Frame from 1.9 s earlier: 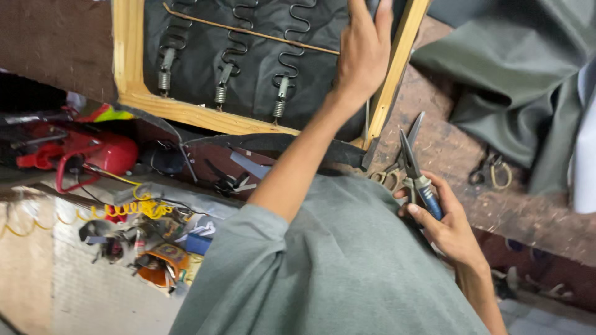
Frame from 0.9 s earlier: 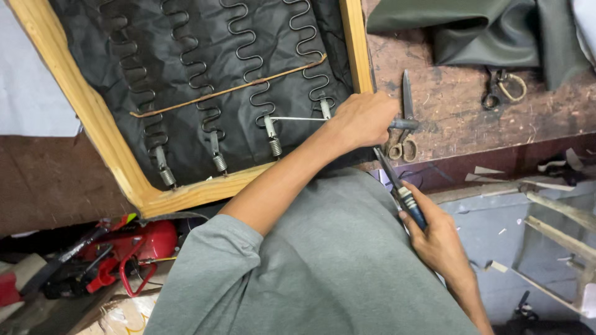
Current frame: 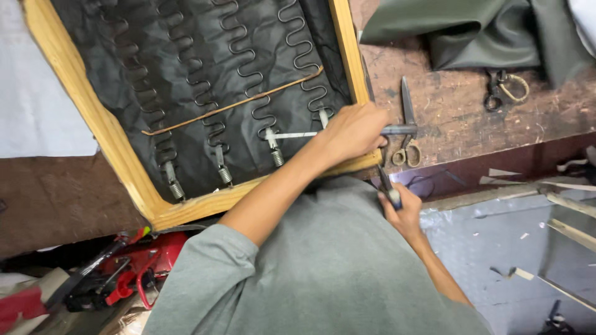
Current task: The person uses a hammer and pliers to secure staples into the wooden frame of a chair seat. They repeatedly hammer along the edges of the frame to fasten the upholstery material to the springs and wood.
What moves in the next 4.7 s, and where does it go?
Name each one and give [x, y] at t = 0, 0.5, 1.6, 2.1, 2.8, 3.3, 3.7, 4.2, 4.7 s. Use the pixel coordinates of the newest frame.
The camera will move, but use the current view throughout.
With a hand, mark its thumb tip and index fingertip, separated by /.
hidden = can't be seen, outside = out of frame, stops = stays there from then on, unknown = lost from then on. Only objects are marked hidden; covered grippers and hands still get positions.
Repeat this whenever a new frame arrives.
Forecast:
wooden chair seat frame with springs and dark upholstery: [205, 79] [208, 79] [188, 129] [188, 129] [188, 129] [215, 88] [215, 62] [204, 51] [247, 34]
blue-handled needle-nose pliers: [388, 188] [399, 207] [462, 135] [454, 126] [449, 132] stops
long screwdriver with dark metal-capped handle: [349, 132] [310, 201] [251, 238] [224, 244] [126, 249] [130, 252] [42, 214] [60, 221] [328, 152]
left hand: [382, 139]/[378, 127] [356, 206]/[347, 186] [268, 222]/[258, 222] [231, 227]/[220, 225] [117, 230]/[115, 237] [126, 236]/[129, 244] [37, 199]/[41, 213] [58, 192]/[54, 209] [357, 127]/[336, 129]
right hand: [380, 193]/[386, 187] [394, 215]/[397, 204] [446, 155]/[465, 141] [437, 151]/[454, 130] [408, 155]/[410, 137] [385, 151]/[377, 140] [350, 165]/[338, 157] [409, 145]/[403, 134] [465, 140]/[486, 126]

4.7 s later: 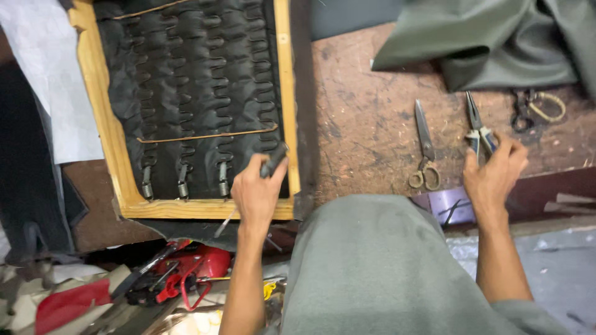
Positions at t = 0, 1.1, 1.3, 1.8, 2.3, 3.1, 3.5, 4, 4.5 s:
blue-handled needle-nose pliers: [479, 132] [479, 132] [479, 132] [479, 132] [479, 132] [479, 132] [479, 132] [469, 148] [431, 184]
long screwdriver with dark metal-capped handle: [256, 181] [255, 155] [319, 158] [382, 162] [284, 132] [310, 135] [315, 136] [357, 144] [358, 156]
left hand: [283, 159]/[268, 161] [282, 149]/[271, 148] [336, 156]/[334, 149] [424, 155]/[399, 164] [300, 111]/[291, 137] [342, 119]/[323, 139] [348, 121]/[325, 142] [390, 144]/[371, 150] [395, 146]/[377, 153]
right hand: [467, 154]/[493, 138] [464, 157]/[484, 146] [464, 158]/[485, 147] [463, 158]/[484, 149] [464, 160]/[483, 150] [464, 160]/[484, 149] [466, 159]/[485, 150] [469, 157]/[490, 148] [433, 200]/[451, 153]

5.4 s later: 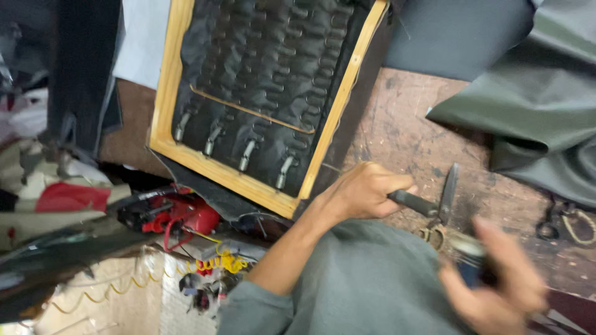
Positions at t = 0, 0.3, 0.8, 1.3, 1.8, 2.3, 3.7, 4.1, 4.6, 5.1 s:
blue-handled needle-nose pliers: [466, 249] [567, 241] [540, 229] [522, 223] [489, 217] [440, 250] [500, 196] [483, 194] stops
long screwdriver with dark metal-capped handle: [377, 189] [269, 121] [269, 133] [284, 141] [333, 159] [354, 175] [254, 106] [299, 143] [315, 138] [360, 118]
left hand: [404, 193]/[408, 187] [278, 104]/[271, 120] [286, 116]/[276, 137] [305, 126]/[292, 148] [366, 152]/[348, 165] [394, 175]/[373, 182] [245, 73]/[249, 94] [322, 123]/[318, 143] [345, 121]/[333, 139] [398, 118]/[368, 133]
right hand: [457, 256]/[498, 224] [504, 249]/[595, 228] [493, 240]/[574, 215] [479, 240]/[548, 206] [464, 240]/[521, 202] [408, 255]/[427, 213] [464, 228]/[517, 183] [454, 227]/[498, 179] stops

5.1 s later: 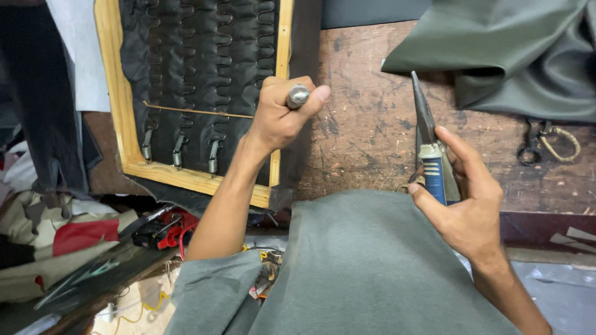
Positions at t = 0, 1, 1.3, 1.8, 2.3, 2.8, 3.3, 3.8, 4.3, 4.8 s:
blue-handled needle-nose pliers: [430, 147] [435, 147] [367, 136] [334, 117] [483, 95] [454, 118] [432, 126] [439, 124] [435, 127] [427, 125]
long screwdriver with dark metal-capped handle: [291, 100] [311, 108] [303, 100] [294, 108] [190, 94] [244, 91] [207, 72] [193, 85] [268, 47] [302, 61]
left hand: [327, 90]/[304, 113] [346, 112]/[328, 117] [339, 103]/[324, 111] [330, 109]/[310, 117] [162, 59]/[176, 87] [267, 75]/[255, 104] [193, 36]/[199, 62] [175, 51]/[186, 76] [300, 34]/[288, 67] [338, 55]/[310, 75]
right hand: [413, 186]/[441, 128] [415, 180]/[468, 131] [373, 168]/[384, 108] [366, 167]/[362, 106] [441, 142]/[510, 77] [422, 160]/[471, 96] [408, 168]/[448, 101] [415, 167]/[455, 100] [411, 169]/[451, 103] [407, 168]/[443, 103]

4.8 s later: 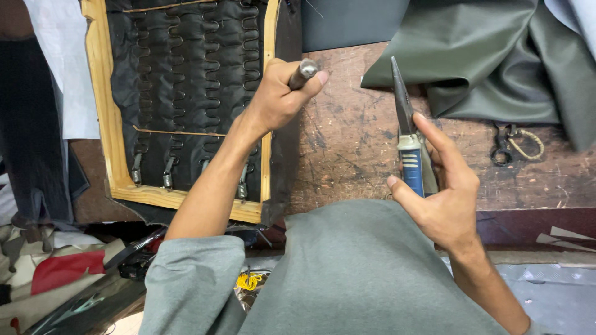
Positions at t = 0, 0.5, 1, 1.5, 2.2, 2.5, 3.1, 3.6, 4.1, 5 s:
blue-handled needle-nose pliers: [409, 138] [438, 123] [475, 140] [420, 111] [459, 108] [453, 116] [453, 116] [439, 120] [406, 66] [356, 88]
long screwdriver with dark metal-capped handle: [292, 82] [310, 89] [313, 92] [305, 96] [199, 94] [216, 66] [265, 58] [286, 56] [287, 62] [295, 73]
left hand: [324, 77]/[299, 95] [343, 90]/[321, 96] [343, 95]/[325, 98] [337, 96]/[317, 99] [171, 59]/[184, 84] [222, 43]/[215, 70] [293, 39]/[279, 71] [314, 46]/[288, 73] [317, 50]/[293, 72] [328, 68]/[315, 78]
right hand: [393, 178]/[421, 118] [406, 159]/[465, 106] [381, 140]/[407, 85] [391, 133]/[417, 90] [423, 150]/[475, 91] [420, 156]/[470, 97] [423, 154]/[473, 95] [412, 158]/[455, 97] [377, 111]/[452, 22] [353, 128]/[356, 67]

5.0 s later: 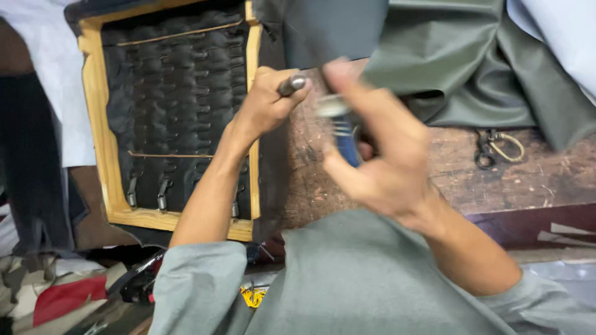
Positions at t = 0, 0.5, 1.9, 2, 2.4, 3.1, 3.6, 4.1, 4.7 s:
blue-handled needle-nose pliers: [333, 104] [312, 101] [409, 155] [405, 154] [400, 153] [399, 151] [397, 155] [383, 160] [354, 172]
long screwdriver with dark metal-capped handle: [279, 91] [275, 86] [214, 167] [207, 176] [207, 188] [201, 203] [197, 203] [198, 202] [236, 188]
left hand: [310, 85]/[300, 94] [299, 78]/[282, 92] [232, 146]/[231, 172] [221, 155]/[220, 180] [217, 165]/[216, 186] [210, 180]/[210, 198] [196, 181]/[200, 198] [202, 177]/[198, 198] [264, 184]/[255, 177]
right hand: [334, 142]/[331, 86] [330, 134]/[314, 70] [402, 192]/[410, 140] [397, 191]/[405, 139] [391, 188]/[402, 137] [391, 186]/[401, 136] [390, 188]/[399, 138] [383, 193]/[381, 149] [360, 199]/[350, 163]

